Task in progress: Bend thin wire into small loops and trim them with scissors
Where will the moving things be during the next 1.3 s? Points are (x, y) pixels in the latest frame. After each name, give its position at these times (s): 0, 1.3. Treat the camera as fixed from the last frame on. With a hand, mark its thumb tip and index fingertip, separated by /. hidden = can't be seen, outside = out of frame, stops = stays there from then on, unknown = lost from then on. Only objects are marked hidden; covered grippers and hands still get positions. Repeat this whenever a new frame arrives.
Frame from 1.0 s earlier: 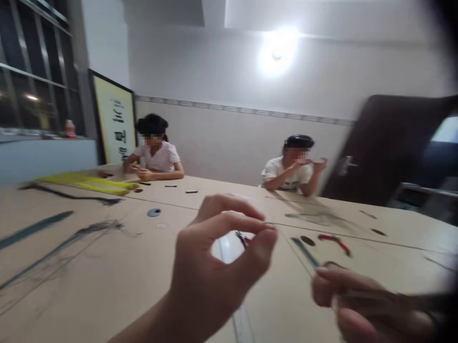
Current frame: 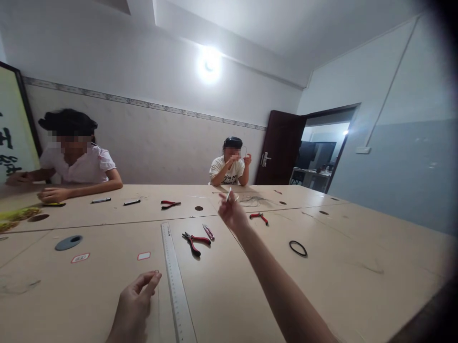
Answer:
small thin wire loop with trailing strand: (159, 273) (167, 280)
small metal scissors: (229, 196) (185, 279)
right hand: (218, 194)/(212, 199) (175, 289)/(177, 299)

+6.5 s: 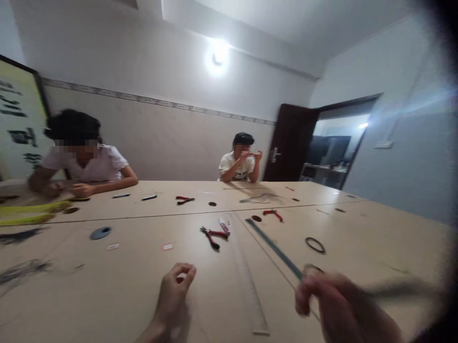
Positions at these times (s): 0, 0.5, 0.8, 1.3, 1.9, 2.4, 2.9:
small thin wire loop with trailing strand: (193, 269) (193, 266) (192, 266) (192, 266) (193, 268) (192, 266) (193, 202)
small metal scissors: (318, 276) (334, 306) (342, 320) (354, 342) outside (316, 336) (265, 259)
clear plastic ruler: (248, 269) (249, 276) (260, 278) (279, 282) (267, 267) (263, 257) (253, 245)
left hand: (195, 263)/(194, 271) (194, 264)/(193, 270) (193, 264)/(192, 269) (193, 264)/(192, 269) (193, 264)/(193, 270) (194, 263)/(193, 270) (191, 203)/(192, 209)
right hand: (296, 278)/(289, 289) outside/(259, 324) unknown

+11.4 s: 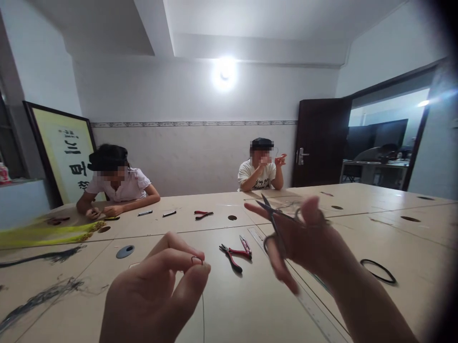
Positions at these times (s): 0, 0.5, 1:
small thin wire loop with trailing strand: (197, 261) (195, 269) (186, 271)
small metal scissors: (279, 224) (232, 312) (231, 260)
left hand: (200, 258)/(205, 276) (201, 260)/(200, 288) (192, 264)/(193, 290)
right hand: (312, 191)/(239, 210) outside/(270, 342) (213, 291)/(227, 277)

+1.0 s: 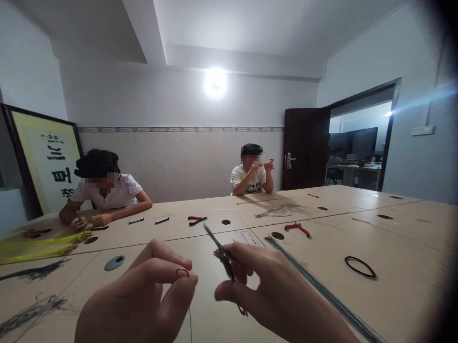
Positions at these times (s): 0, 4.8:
small thin wire loop with trailing strand: (182, 273) (193, 268)
small metal scissors: (225, 262) (239, 291)
left hand: (188, 266)/(190, 291) (197, 265)/(201, 288)
right hand: (208, 293)/(222, 279) outside/(254, 330)

